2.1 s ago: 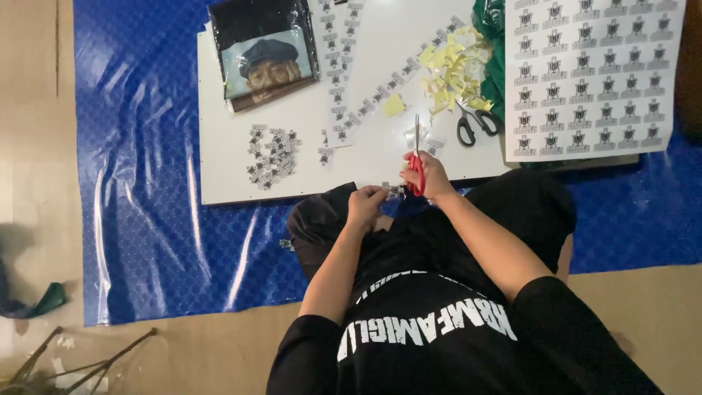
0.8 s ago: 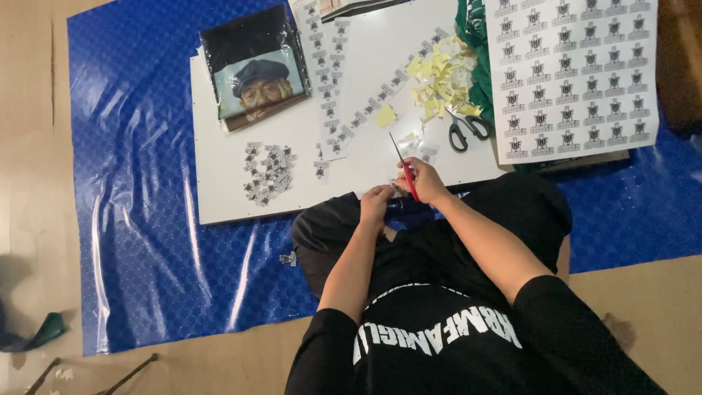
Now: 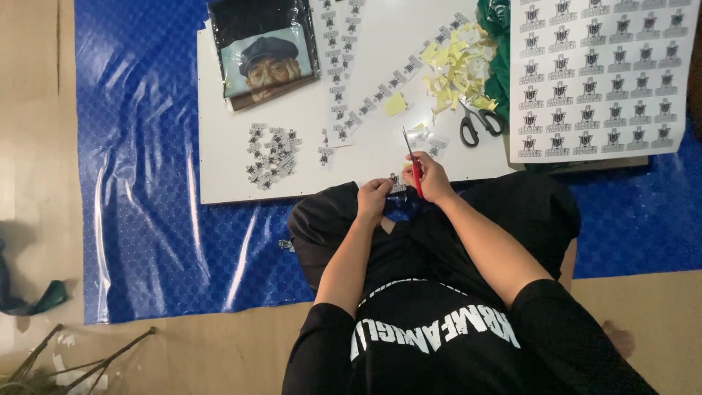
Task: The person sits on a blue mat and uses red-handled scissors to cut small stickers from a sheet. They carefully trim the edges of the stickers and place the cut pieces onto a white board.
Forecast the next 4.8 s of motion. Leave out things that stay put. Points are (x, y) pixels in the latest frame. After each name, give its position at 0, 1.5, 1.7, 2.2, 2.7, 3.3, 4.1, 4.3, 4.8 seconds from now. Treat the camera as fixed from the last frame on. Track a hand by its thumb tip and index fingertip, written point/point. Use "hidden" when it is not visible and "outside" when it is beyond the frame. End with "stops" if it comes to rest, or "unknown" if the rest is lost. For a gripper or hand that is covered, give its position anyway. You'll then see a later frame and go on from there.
left hand: (393, 184)/(395, 185) (388, 178)/(395, 189) (382, 177)/(393, 182) (394, 186)/(396, 188) (380, 177)/(385, 182) (390, 184)/(389, 185) (393, 184)/(393, 187) (390, 185)/(391, 186) (386, 182)/(387, 184)

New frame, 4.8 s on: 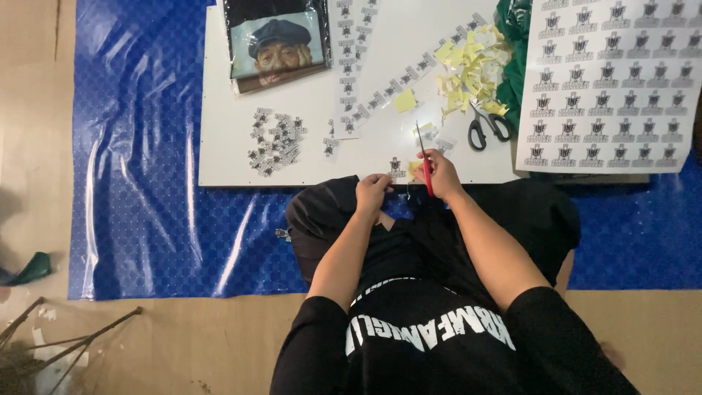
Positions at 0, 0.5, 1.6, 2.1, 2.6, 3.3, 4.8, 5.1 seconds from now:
red-handled scissors: (424, 162) (432, 157) (470, 151) (486, 139) (481, 138) (478, 136) (434, 168) (432, 168)
small trimmed logo sticker: (396, 168) (292, 155) hidden hidden hidden hidden hidden hidden
yellow paper square: (405, 101) (405, 101) (405, 101) (405, 101) (388, 122) (387, 143) (416, 138) (416, 138)
left hand: (390, 178)/(390, 180) (290, 153)/(290, 158) (405, 184)/(410, 185) (456, 106)/(443, 91) (408, 162)/(394, 144) (385, 159)/(376, 146) (389, 176)/(388, 173) (369, 167)/(370, 165)
right hand: (415, 174)/(419, 158) (420, 167)/(426, 152) (465, 160)/(470, 146) (474, 143)/(490, 128) (469, 147)/(479, 131) (466, 146)/(477, 131) (440, 178)/(442, 171) (426, 181)/(430, 166)

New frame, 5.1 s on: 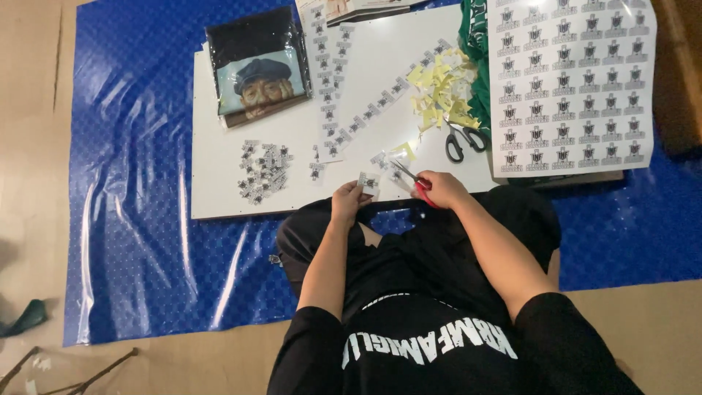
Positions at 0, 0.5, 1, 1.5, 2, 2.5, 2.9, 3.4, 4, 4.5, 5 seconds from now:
red-handled scissors: (418, 181) (412, 179) (402, 179) (401, 178) (393, 188) (401, 177) (399, 178) (396, 178) (393, 183) stops
square logo sticker: (369, 184) (384, 185) (391, 201) (395, 199) (393, 203) (389, 197) (375, 188) (384, 191) (382, 193) (384, 203) (368, 191)
left hand: (359, 186)/(360, 184) (380, 192)/(381, 194) (402, 214)/(395, 215) (389, 203)/(387, 199) (393, 205)/(388, 203) (389, 202)/(386, 201) (379, 195)/(378, 194) (386, 199)/(384, 199) (379, 193)/(379, 194) (378, 191)/(376, 189) (375, 192)/(372, 190)
right hand: (413, 193)/(416, 179) (404, 192)/(409, 175) (396, 192)/(398, 174) (399, 185)/(398, 172) (393, 196)/(390, 182) (394, 188)/(397, 169) (394, 191)/(395, 173) (387, 194)/(391, 174) (388, 196)/(390, 179) (390, 201)/(389, 183) (386, 193)/(389, 181)

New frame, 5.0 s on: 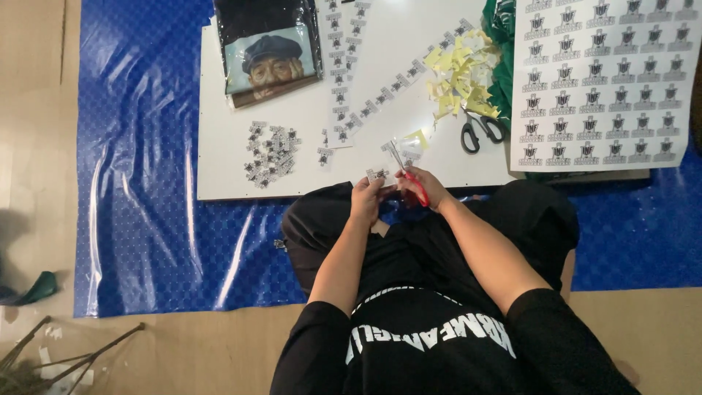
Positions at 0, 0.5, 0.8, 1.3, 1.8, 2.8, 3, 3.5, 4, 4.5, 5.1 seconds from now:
red-handled scissors: (406, 174) (404, 188) stops
right hand: (397, 180)/(400, 168) (394, 203)/(397, 192) (391, 203)/(394, 194) stops

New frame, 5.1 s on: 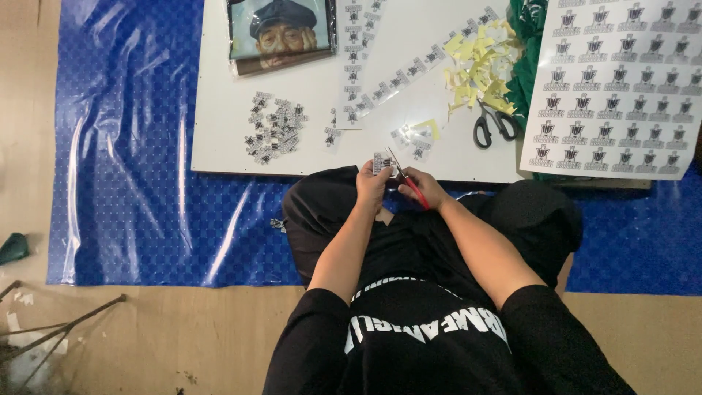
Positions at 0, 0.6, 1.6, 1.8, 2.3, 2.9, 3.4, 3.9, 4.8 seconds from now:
left hand: (393, 168)/(385, 161) (393, 169)/(384, 162) (392, 171)/(383, 162) (394, 170)/(385, 162) (393, 169)/(385, 163) (389, 167)/(388, 165) (401, 170)/(396, 171) stops

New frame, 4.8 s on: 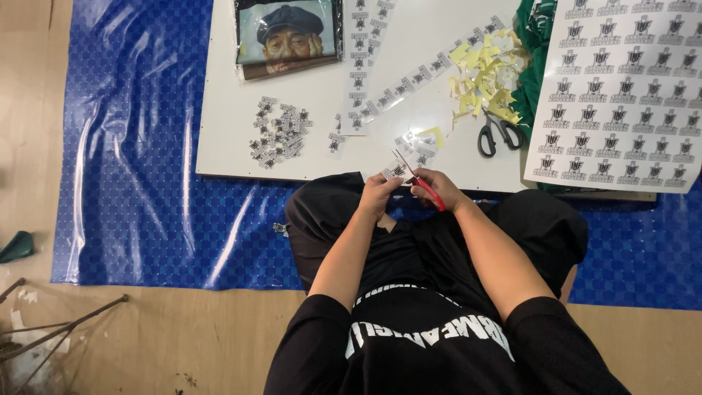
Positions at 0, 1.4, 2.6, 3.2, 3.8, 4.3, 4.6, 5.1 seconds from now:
left hand: (405, 178)/(401, 177) (389, 167)/(388, 172) (392, 171)/(391, 173) (393, 173)/(392, 175) stops

